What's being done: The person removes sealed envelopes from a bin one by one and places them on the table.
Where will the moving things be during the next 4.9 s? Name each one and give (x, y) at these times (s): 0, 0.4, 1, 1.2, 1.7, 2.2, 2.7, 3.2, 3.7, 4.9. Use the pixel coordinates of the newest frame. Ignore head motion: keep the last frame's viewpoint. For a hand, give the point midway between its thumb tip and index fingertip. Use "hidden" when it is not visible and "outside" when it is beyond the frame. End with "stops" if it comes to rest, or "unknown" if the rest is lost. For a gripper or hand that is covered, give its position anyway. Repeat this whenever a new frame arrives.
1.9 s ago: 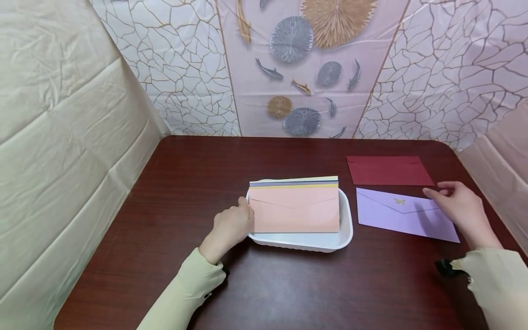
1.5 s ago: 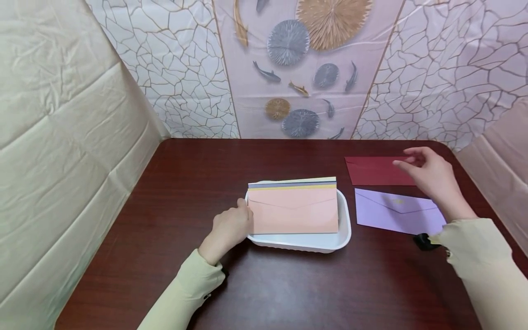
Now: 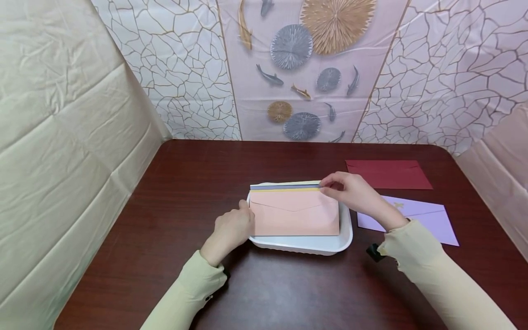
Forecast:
right hand: (326, 189) (323, 191) (311, 194) (301, 194) (276, 197) (282, 196) (300, 194) (307, 195) (316, 206) (313, 193)

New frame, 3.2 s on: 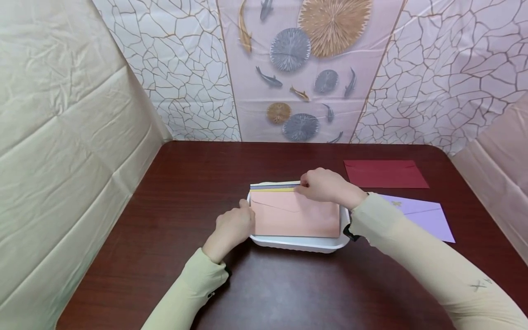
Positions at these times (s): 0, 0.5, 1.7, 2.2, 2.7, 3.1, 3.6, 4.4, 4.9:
pink envelope: (295, 214) (296, 216) (299, 213) (307, 214) (307, 214) (307, 213) (308, 213) (305, 220) (298, 219)
right hand: (306, 193) (315, 204) (312, 192) (317, 187) (326, 186) (335, 186) (338, 197) (337, 215) (327, 231)

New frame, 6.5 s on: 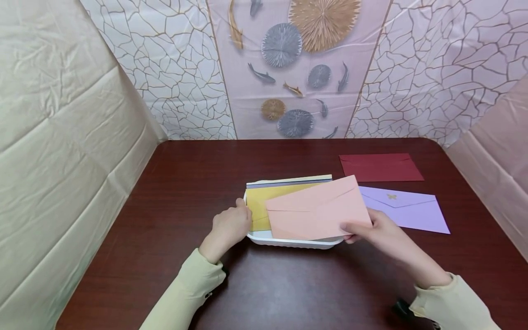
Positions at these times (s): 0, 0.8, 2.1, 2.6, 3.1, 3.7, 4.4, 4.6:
pink envelope: (318, 212) (378, 208) hidden (401, 238) (407, 247) stops
right hand: (346, 223) (414, 224) unknown

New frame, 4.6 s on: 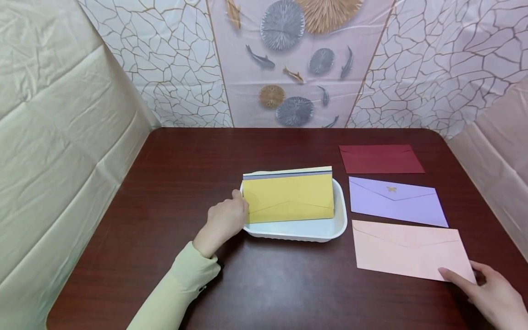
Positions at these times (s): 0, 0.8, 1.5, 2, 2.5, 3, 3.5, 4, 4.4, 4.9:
pink envelope: (412, 250) (398, 248) (371, 256) stops
right hand: (459, 263) (459, 261) (445, 230) (415, 191) (388, 179) (364, 176) (340, 176) (332, 178) (329, 180) (327, 182)

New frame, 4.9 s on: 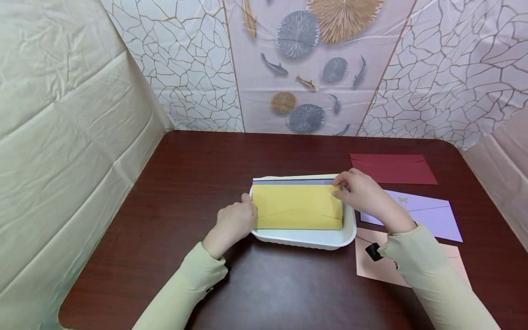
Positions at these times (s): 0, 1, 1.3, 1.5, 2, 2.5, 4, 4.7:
right hand: (338, 189) (336, 190) (336, 191) (337, 193) (334, 191) (332, 189) (335, 191) (337, 202)

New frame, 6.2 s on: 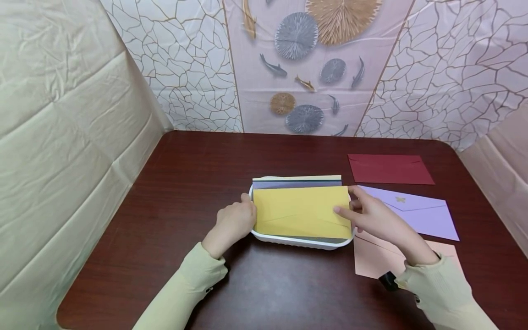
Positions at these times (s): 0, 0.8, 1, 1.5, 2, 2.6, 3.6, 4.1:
yellow envelope: (302, 212) (303, 214) (303, 215) (304, 216) (304, 215) (312, 214) (347, 213) (364, 209)
right hand: (341, 201) (348, 222) (348, 227) (345, 232) (343, 230) (353, 225) (392, 220) (410, 219)

